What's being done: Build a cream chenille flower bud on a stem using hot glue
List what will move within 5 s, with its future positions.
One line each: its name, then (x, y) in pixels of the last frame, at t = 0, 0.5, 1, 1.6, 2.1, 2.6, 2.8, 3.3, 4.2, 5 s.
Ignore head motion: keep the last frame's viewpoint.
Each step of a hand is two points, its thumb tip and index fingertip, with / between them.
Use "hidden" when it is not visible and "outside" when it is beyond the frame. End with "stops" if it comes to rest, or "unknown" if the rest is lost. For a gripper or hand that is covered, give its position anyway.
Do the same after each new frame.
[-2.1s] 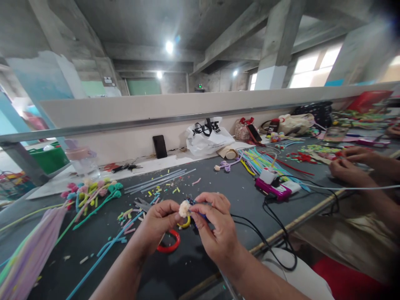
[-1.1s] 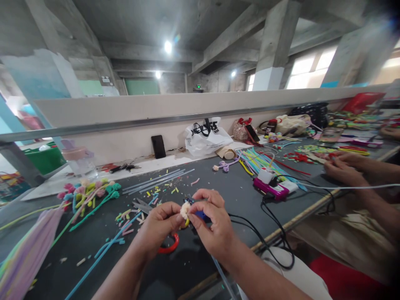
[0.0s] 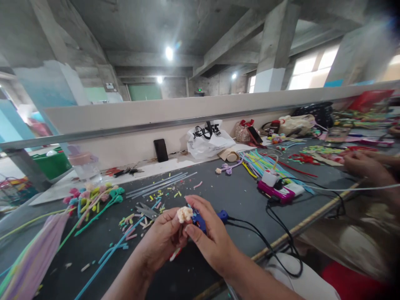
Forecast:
cream chenille flower bud with stem: (184, 214) (193, 211) (191, 212) (189, 211) (188, 214) (189, 206) (187, 207) (186, 211) (185, 216) (186, 213)
left hand: (186, 217)/(188, 222) (182, 212)/(182, 217) (184, 213)/(181, 220) (185, 218)/(182, 221) (182, 220)/(181, 230) (164, 202)/(168, 199) (164, 204)/(167, 200) (178, 215)/(180, 214) (182, 220)/(182, 226) (181, 217)/(180, 219)
right hand: (191, 226)/(188, 202) (196, 215)/(190, 208) (192, 216)/(187, 215) (188, 218)/(187, 226) (188, 218)/(191, 233) (191, 208)/(187, 223) (189, 212)/(185, 224) (185, 222)/(188, 224) (187, 220)/(191, 230) (187, 216)/(187, 224)

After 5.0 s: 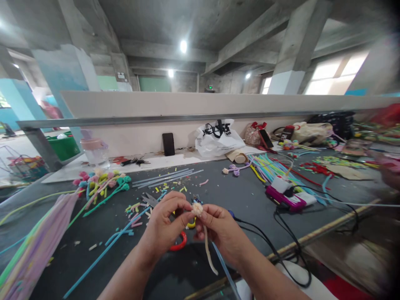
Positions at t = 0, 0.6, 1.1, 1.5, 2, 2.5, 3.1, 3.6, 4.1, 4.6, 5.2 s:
cream chenille flower bud with stem: (198, 209) (197, 212) (198, 214) (200, 215) (199, 219) (200, 221) (204, 217) (198, 209) (202, 208) (200, 209) (199, 213)
left hand: (192, 212)/(191, 214) (195, 215)/(195, 220) (192, 223)/(198, 226) (190, 216)/(194, 214) (193, 221)/(194, 222) (195, 225)/(197, 228) (201, 225)/(210, 215) (195, 214)/(195, 216) (192, 213)/(191, 212) (190, 213)/(190, 213) (193, 218)/(193, 215)
right hand: (199, 212)/(197, 219) (199, 214)/(200, 222) (200, 215)/(203, 223) (202, 215)/(203, 219) (199, 218)/(201, 223) (202, 223)/(199, 224) (207, 220)/(199, 228) (199, 221)/(198, 205) (204, 214)/(198, 222) (199, 217)/(196, 227) (198, 223)/(197, 231)

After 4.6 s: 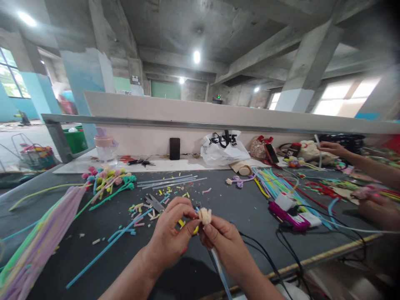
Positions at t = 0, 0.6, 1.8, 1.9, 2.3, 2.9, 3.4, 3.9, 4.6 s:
cream chenille flower bud with stem: (205, 217) (205, 221) (204, 220) (204, 220) (202, 220) (202, 220) (201, 220) (202, 215) (197, 201)
left hand: (196, 219)/(196, 220) (198, 225)/(199, 222) (189, 221)/(204, 219) (187, 223)/(206, 218) (187, 219)/(201, 220) (198, 224)/(200, 223) (196, 224)/(199, 225) (202, 218)/(196, 217) (204, 218)/(211, 217)
right hand: (204, 224)/(200, 234) (202, 230)/(201, 239) (204, 226)/(205, 242) (204, 227)/(205, 242) (205, 228)/(204, 240) (207, 227)/(203, 239) (204, 228)/(201, 239) (200, 225)/(198, 235) (192, 217)/(194, 228)

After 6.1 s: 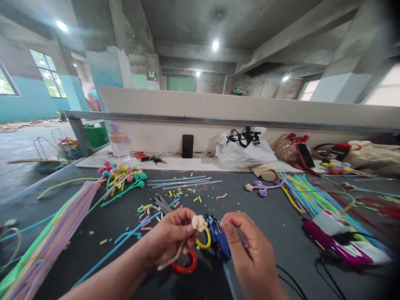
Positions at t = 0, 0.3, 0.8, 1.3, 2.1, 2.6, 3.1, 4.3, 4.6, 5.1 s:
cream chenille flower bud with stem: (199, 223) (199, 224) (200, 230) (200, 227) (201, 226) (200, 223) (201, 225) (200, 222) (203, 227) (203, 235)
thin blue-handled craft tool: hidden (221, 238) (221, 241) (223, 241) (220, 243) (220, 245) (218, 246) (223, 244) stops
left hand: (196, 226)/(194, 224) (196, 230)/(192, 225) (199, 236)/(202, 232) (198, 228)/(198, 236) (198, 226)/(200, 235) (199, 227)/(197, 237) (200, 229)/(196, 238) (200, 225)/(195, 237) (202, 227)/(207, 227) (204, 241)/(207, 241)
right hand: (226, 223)/(221, 228) (215, 234)/(210, 232) (212, 235)/(209, 236) (214, 235)/(210, 236) (209, 233)/(209, 240) (209, 228)/(208, 239) (209, 232)/(207, 243) (212, 229)/(208, 227) (211, 228)/(211, 233) (210, 233)/(210, 238)

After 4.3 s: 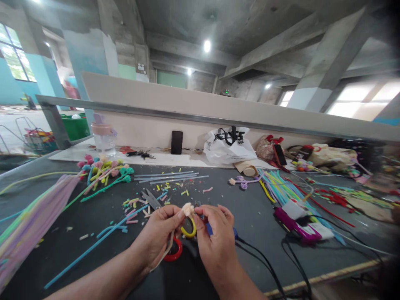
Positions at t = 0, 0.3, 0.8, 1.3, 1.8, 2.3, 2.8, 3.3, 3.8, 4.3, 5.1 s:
cream chenille flower bud with stem: (188, 210) (191, 214) (190, 221) (188, 214) stops
left hand: (188, 212)/(183, 224) (190, 214)/(194, 215) (191, 226)/(193, 227) (189, 219)/(190, 217) (190, 219)/(190, 217) (188, 218)/(189, 219) (189, 219)/(189, 217) (190, 219)/(186, 226) (189, 218)/(185, 228) stops
right hand: (199, 215)/(195, 214) (198, 215)/(198, 219) (197, 219)/(197, 223) (205, 215)/(202, 219) (196, 219)/(194, 223) (200, 211)/(194, 214) (195, 215)/(195, 218) (196, 218)/(196, 221) (198, 218)/(196, 225) (196, 218)/(194, 223) (200, 215)/(195, 220)

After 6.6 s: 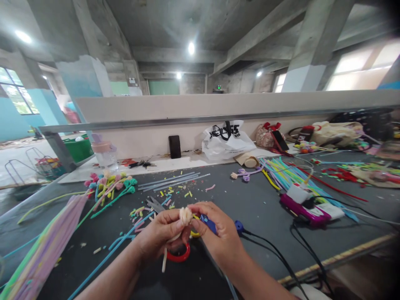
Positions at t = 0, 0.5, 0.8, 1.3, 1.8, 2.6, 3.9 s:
left hand: (185, 222)/(187, 235) (185, 219)/(186, 231) (187, 220)/(188, 233) (188, 221)/(191, 233) (185, 216)/(181, 234) (189, 215)/(184, 232) (185, 215)/(186, 227)
right hand: (194, 220)/(189, 212) (197, 216)/(190, 210) (195, 218)/(192, 217) (198, 217)/(194, 221) (197, 220)/(193, 220) (195, 216)/(192, 222) (193, 216)/(194, 217)

